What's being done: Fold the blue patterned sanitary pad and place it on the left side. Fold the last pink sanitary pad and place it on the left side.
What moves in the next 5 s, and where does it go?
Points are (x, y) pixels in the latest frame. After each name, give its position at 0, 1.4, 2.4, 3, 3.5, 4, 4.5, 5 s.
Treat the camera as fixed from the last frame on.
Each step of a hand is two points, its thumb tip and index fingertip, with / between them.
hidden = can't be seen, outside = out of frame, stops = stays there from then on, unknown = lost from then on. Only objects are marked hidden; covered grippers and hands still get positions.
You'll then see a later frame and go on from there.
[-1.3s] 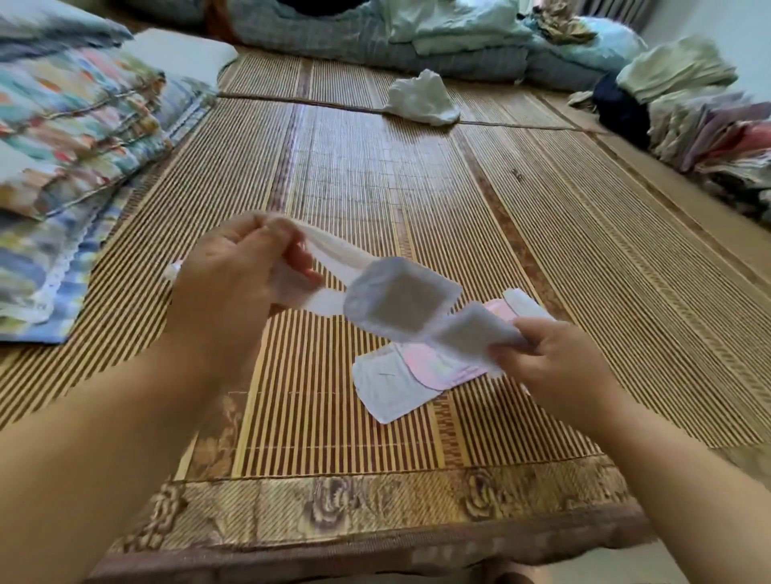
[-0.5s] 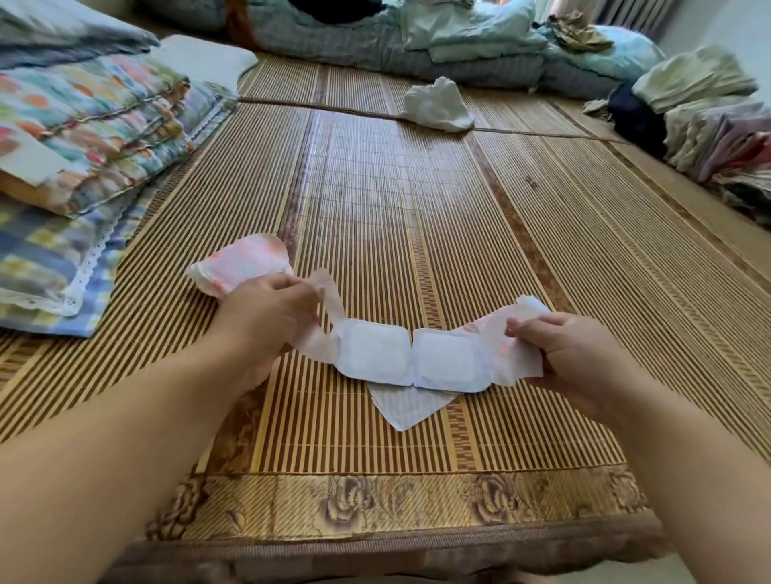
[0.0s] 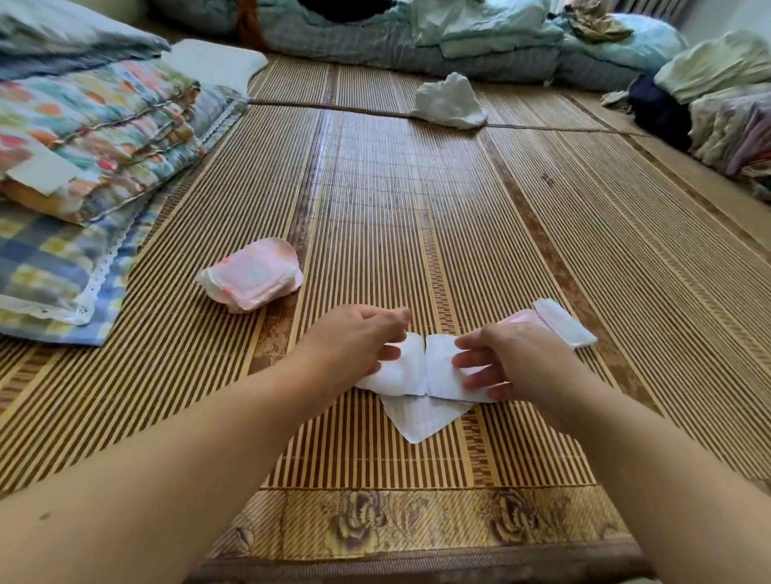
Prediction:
blue patterned sanitary pad: (425, 366) (441, 340) (409, 372) (411, 304) (245, 257) (261, 263) (254, 264) (254, 264)
pink sanitary pad: (520, 319) (520, 319) (520, 319) (520, 319) (520, 319) (479, 349) (485, 369) (525, 408)
left hand: (408, 308)/(416, 320) (378, 298)/(376, 289) (407, 340)/(422, 326) (379, 321)/(398, 314) (212, 256)/(234, 238) (223, 256)/(249, 250) (434, 393)/(403, 324) (398, 367)/(382, 381)
right hand: (473, 333)/(449, 345) (496, 309)/(498, 324) (400, 349)/(399, 341) (425, 311)/(427, 286) (497, 325)/(499, 315) (489, 322)/(490, 315) (475, 372)/(481, 353) (533, 417)/(553, 361)

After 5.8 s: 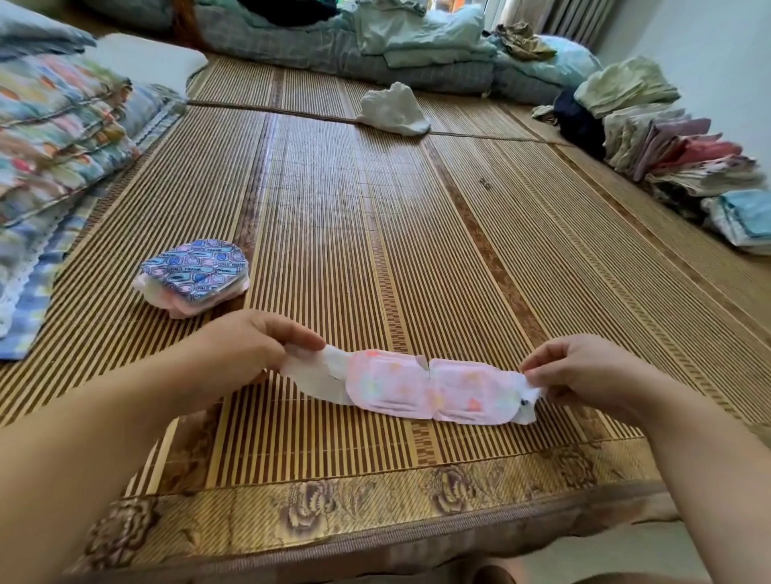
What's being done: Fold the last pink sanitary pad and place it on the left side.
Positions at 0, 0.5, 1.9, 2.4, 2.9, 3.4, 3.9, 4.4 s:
pink sanitary pad: (430, 388) (410, 375) (385, 375) (380, 375) (386, 376) (386, 374) (380, 362) (334, 357)
left hand: (274, 369)/(326, 355) (293, 352)/(301, 353) (286, 345)/(294, 344) (356, 353)/(361, 354) (331, 372)/(306, 346) (328, 358)/(321, 350) (338, 348)/(343, 310) (356, 327)/(363, 288)
right hand: (531, 385)/(523, 380) (518, 410)/(493, 366) (483, 331)/(491, 300) (417, 357)/(408, 318) (459, 329)/(467, 314) (454, 368)/(461, 371) (442, 328)/(451, 323) (352, 330)/(351, 299)

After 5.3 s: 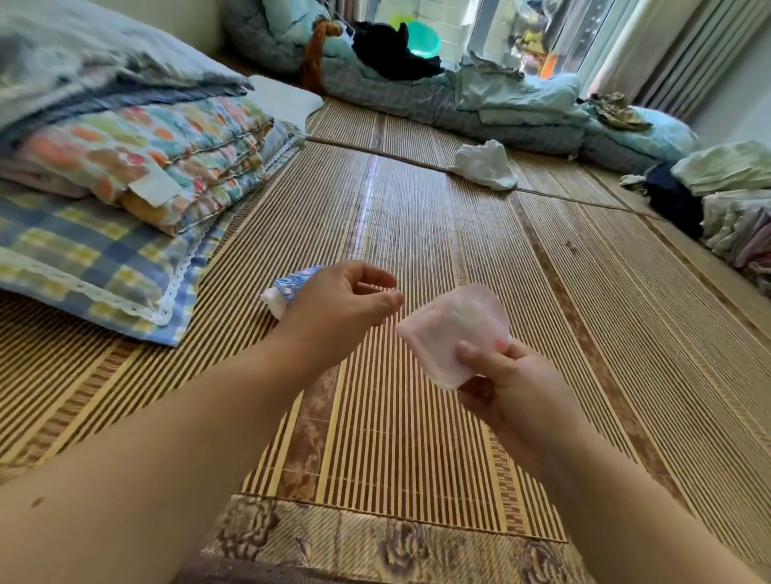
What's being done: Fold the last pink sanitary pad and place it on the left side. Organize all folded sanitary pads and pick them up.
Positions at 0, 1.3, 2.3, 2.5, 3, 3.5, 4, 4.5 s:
blue patterned sanitary pad: (295, 282) (313, 355) (385, 378) (377, 360) (394, 388) (266, 377) (120, 364) outside
pink sanitary pad: (455, 334) (313, 300) (402, 387) (402, 377) (395, 398) (373, 314) outside outside
stack of folded pink pads: (276, 302) hidden (403, 355) (410, 349) (403, 356) (284, 358) (149, 360) outside
left hand: (402, 291)/(400, 282) (312, 318)/(291, 275) (389, 403)/(377, 305) (393, 390)/(384, 308) (386, 408)/(379, 309) (356, 318)/(373, 256) outside outside
right hand: (453, 351)/(448, 342) (296, 310)/(308, 303) (393, 409)/(411, 330) (394, 400)/(408, 330) (387, 419)/(417, 313) (387, 315)/(382, 293) outside outside

